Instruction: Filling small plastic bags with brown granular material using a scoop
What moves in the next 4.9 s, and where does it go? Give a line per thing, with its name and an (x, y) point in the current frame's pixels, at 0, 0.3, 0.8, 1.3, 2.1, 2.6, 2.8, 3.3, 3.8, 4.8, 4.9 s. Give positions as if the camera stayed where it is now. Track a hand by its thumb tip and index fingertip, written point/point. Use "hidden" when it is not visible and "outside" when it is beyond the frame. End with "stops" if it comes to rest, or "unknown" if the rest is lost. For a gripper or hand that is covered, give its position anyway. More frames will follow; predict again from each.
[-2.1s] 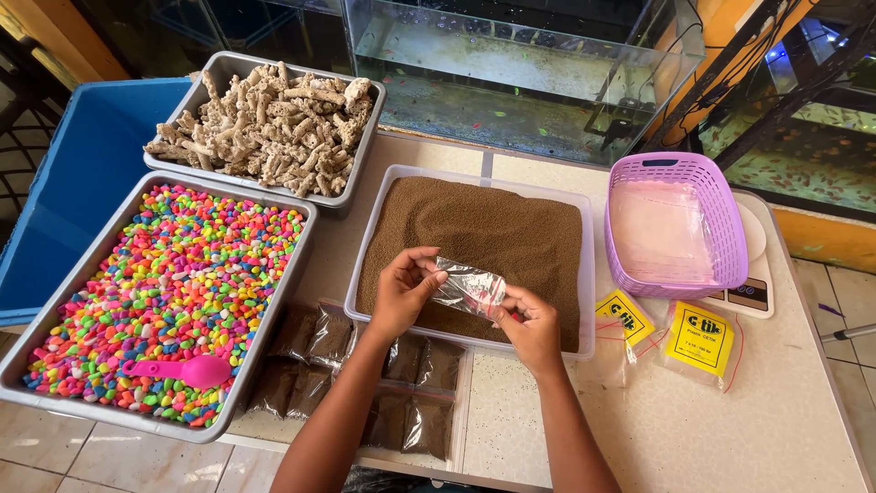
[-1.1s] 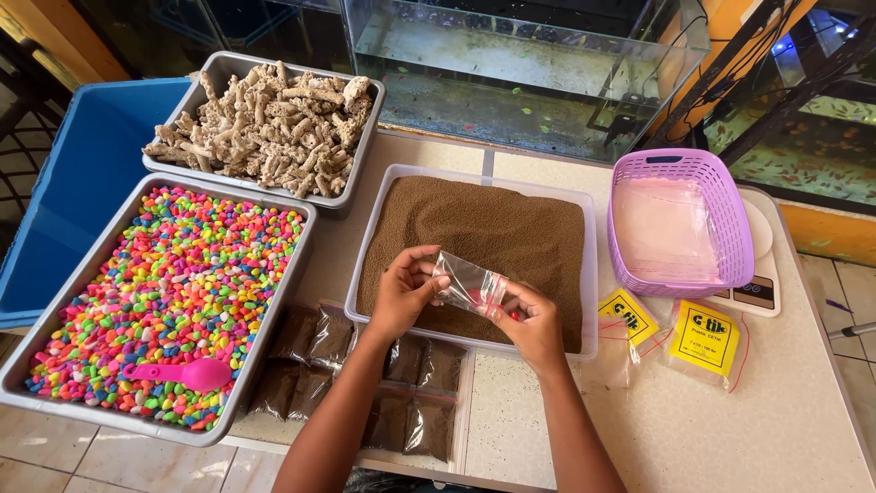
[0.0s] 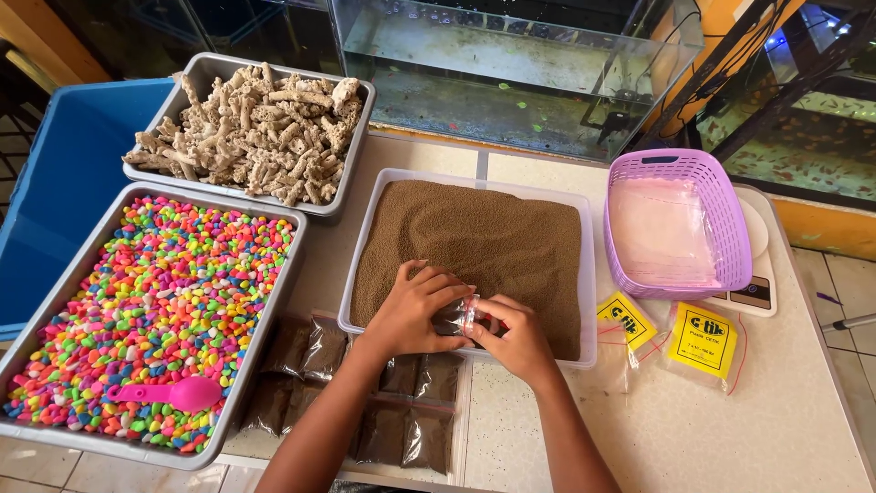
small clear zip bag: (454, 316) (454, 317) (449, 298) (439, 301) (426, 311) (425, 310) (423, 309) (423, 307) (414, 307) (354, 278) (357, 279)
small red measuring scoop: (488, 314) (487, 312) (485, 310) (483, 312) (505, 328) (479, 324) (477, 319) (474, 305) (436, 315) (499, 308) (498, 311)
left hand: (468, 342)/(470, 294) (467, 344)/(469, 297) (466, 317)/(452, 273) (458, 325)/(442, 276) (444, 340)/(434, 283) (443, 337)/(434, 284) (443, 335)/(433, 284) (442, 335)/(434, 283) (438, 336)/(433, 285) (332, 276)/(361, 240) (334, 275)/(362, 241)
right hand: (466, 327)/(467, 303) (465, 330)/(466, 309) (497, 307)/(502, 299) (500, 322)/(501, 318) (527, 324)/(521, 322) (482, 328)/(476, 315) (488, 320)/(484, 307) (494, 314)/(491, 294) (443, 322)/(439, 302) (507, 315)/(514, 294) (506, 316)/(512, 298)

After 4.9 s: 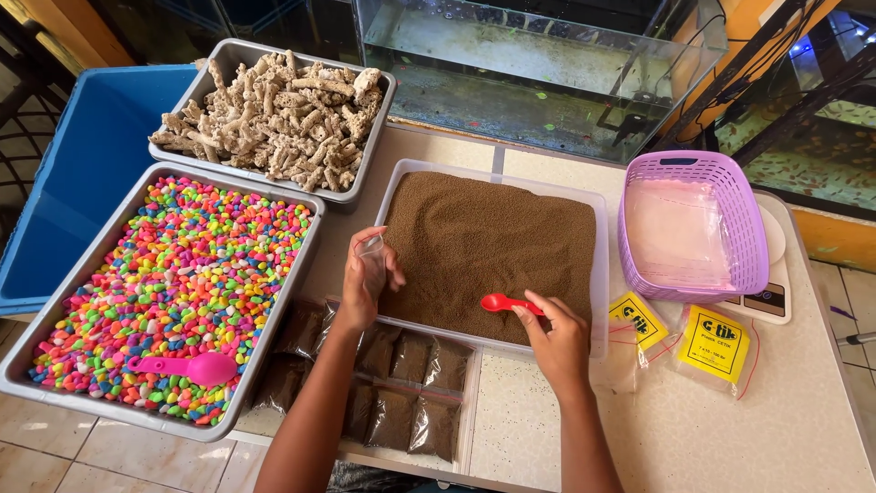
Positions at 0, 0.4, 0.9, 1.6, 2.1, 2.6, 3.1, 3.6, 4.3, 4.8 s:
small clear zip bag: (372, 266) (379, 262) (385, 266) (394, 264) (406, 267) (447, 280) (445, 288) (438, 296) (438, 282) (390, 261)
small red measuring scoop: (511, 304) (517, 306) (533, 311) (503, 313) (500, 311) (505, 299) (501, 290) (471, 302) (504, 286) (534, 308)
left hand: (351, 260)/(379, 229) (366, 265)/(387, 231) (377, 274)/(396, 229) (399, 281)/(403, 231) (416, 287)/(414, 234) (468, 309)/(456, 249) (467, 319)/(461, 257) (465, 325)/(464, 263) (458, 306)/(453, 255) (383, 265)/(398, 230)
right hand: (518, 309)/(525, 292) (526, 312)/(535, 293) (546, 307)/(557, 286) (502, 325)/(507, 298) (500, 319)/(500, 302) (512, 310)/(513, 293) (514, 304)/(518, 279) (475, 313)/(472, 287) (518, 308)/(527, 286) (544, 324)/(546, 303)

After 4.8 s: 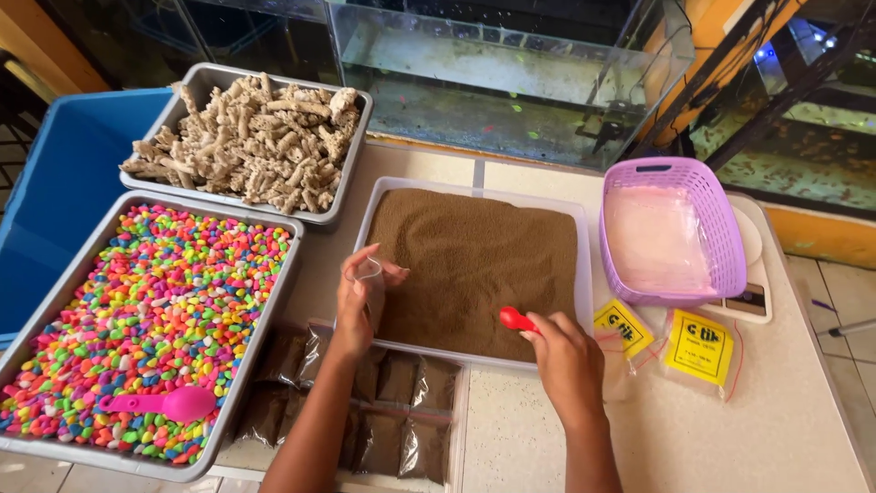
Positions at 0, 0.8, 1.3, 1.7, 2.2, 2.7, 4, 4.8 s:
small clear zip bag: (368, 281) (390, 284) (405, 295) (410, 300) (413, 308) (413, 305) (399, 295) (411, 299)
small red measuring scoop: (517, 320) (481, 318) (485, 302) (460, 292) (440, 311) (455, 304) (488, 316) (503, 294)
left hand: (361, 286)/(376, 249) (404, 298)/(396, 251) (426, 322)/(414, 268) (436, 323)/(424, 277) (438, 332)/(433, 280) (436, 329)/(431, 279) (418, 310)/(408, 266) (431, 318)/(424, 270)
right hand: (528, 335)/(529, 314) (488, 325)/(489, 310) (501, 314)/(502, 294) (474, 308)/(480, 284) (446, 320)/(452, 297) (483, 322)/(485, 302) (517, 310)/(508, 300) (544, 297)/(534, 284)

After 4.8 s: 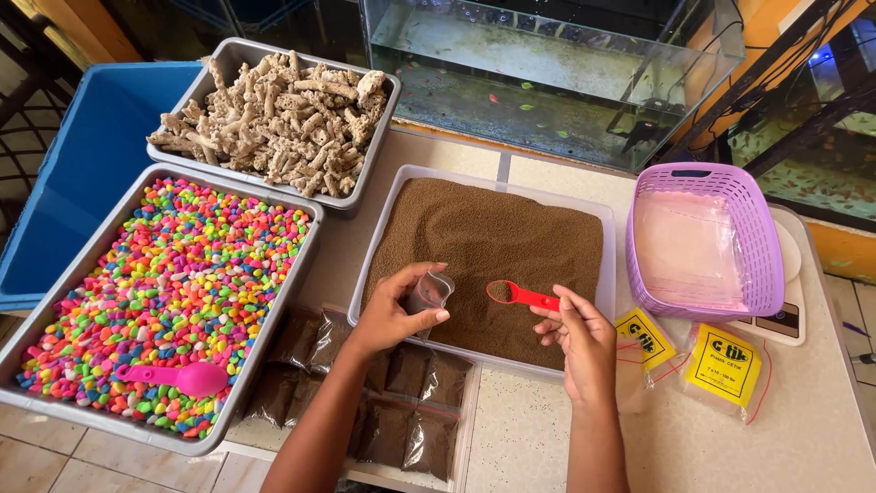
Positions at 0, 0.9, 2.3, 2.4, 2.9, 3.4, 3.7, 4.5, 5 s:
small clear zip bag: (427, 294) (429, 297) (446, 293) (445, 289) (437, 281) (419, 270) (410, 266) (403, 281) (363, 277)
small red measuring scoop: (521, 296) (464, 295) (521, 288) (522, 292) (509, 303) (518, 245) (464, 248) (556, 259) (499, 275)
left hand: (445, 315)/(442, 266) (454, 326)/(451, 268) (443, 311)/(449, 270) (442, 306)/(446, 269) (437, 294)/(436, 254) (412, 271)/(408, 239) (405, 267)/(399, 236) (424, 293)/(407, 250) (354, 279)/(365, 236)
right hand: (564, 302)/(555, 288) (493, 305)/(488, 278) (562, 301)/(559, 282) (558, 302)/(555, 284) (536, 312)/(528, 291) (548, 268)/(536, 248) (487, 266)/(468, 260) (569, 287)/(559, 270) (518, 311)/(512, 286)

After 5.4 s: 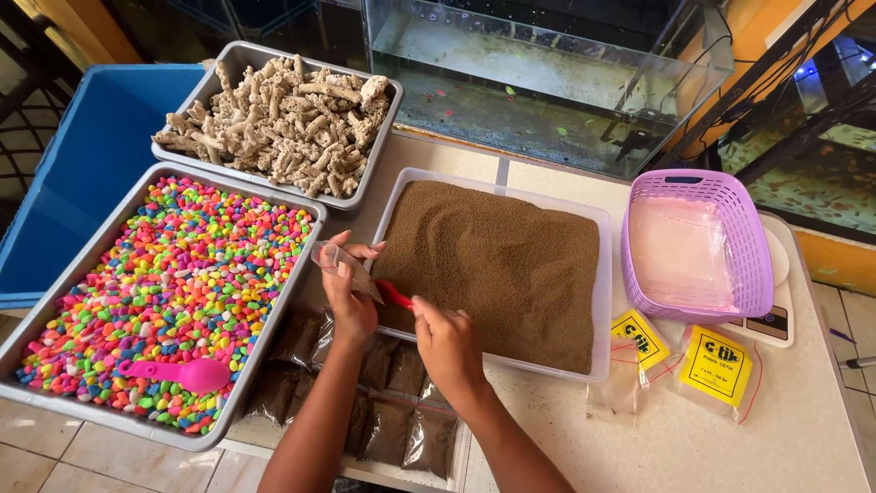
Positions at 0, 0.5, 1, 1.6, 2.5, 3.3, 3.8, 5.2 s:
small clear zip bag: (346, 270) (354, 268) (394, 280) (452, 278) (464, 305) (458, 304) (456, 308) (446, 300)
small red measuring scoop: (397, 296) (520, 277) (542, 296) (535, 301) (540, 300) (492, 312) (478, 311) (535, 309)
left hand: (343, 268)/(345, 235) (354, 267)/(354, 236) (406, 283)/(409, 246) (474, 306)/(461, 255) (488, 332)/(470, 271) (483, 332)/(471, 270) (481, 333)/(470, 272) (468, 322)/(448, 262)
right hand: (421, 312)/(410, 295) (537, 301)/(534, 285) (566, 320)/(565, 299) (543, 321)/(548, 298) (552, 323)/(557, 302) (510, 340)/(514, 312) (502, 341)/(496, 315) (547, 330)/(551, 307)

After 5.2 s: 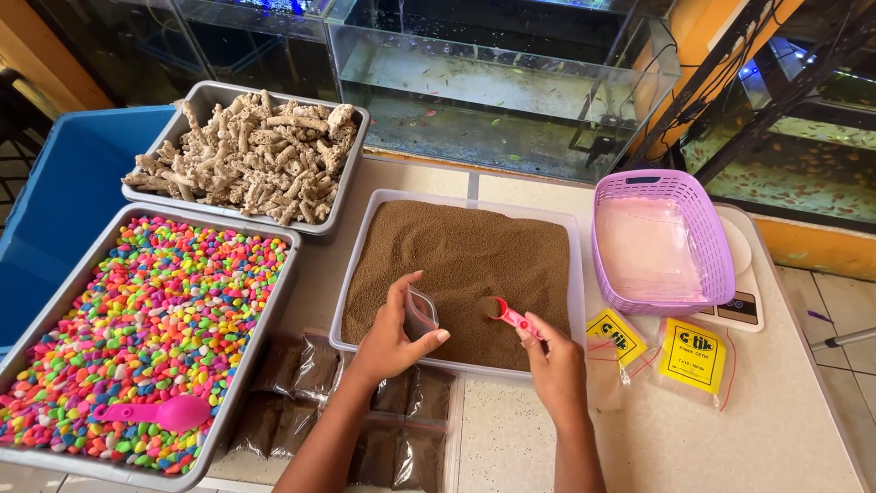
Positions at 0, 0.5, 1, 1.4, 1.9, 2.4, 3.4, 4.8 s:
small red measuring scoop: (511, 316) (496, 312) (463, 320) (456, 324) (450, 315) (528, 304) (515, 311) (458, 304)
left hand: (444, 335)/(420, 277) (447, 336)/(430, 293) (453, 340)/(436, 295) (455, 346)/(437, 295) (431, 344)/(437, 291) (442, 345)/(427, 288) (436, 324)/(425, 282) (444, 329)/(433, 282)
right hand: (524, 335)/(526, 313) (514, 333)/(519, 310) (481, 343)/(484, 315) (474, 342)/(479, 311) (481, 337)/(476, 321) (549, 321)/(552, 306) (520, 326)/(528, 311) (478, 327)/(482, 302)

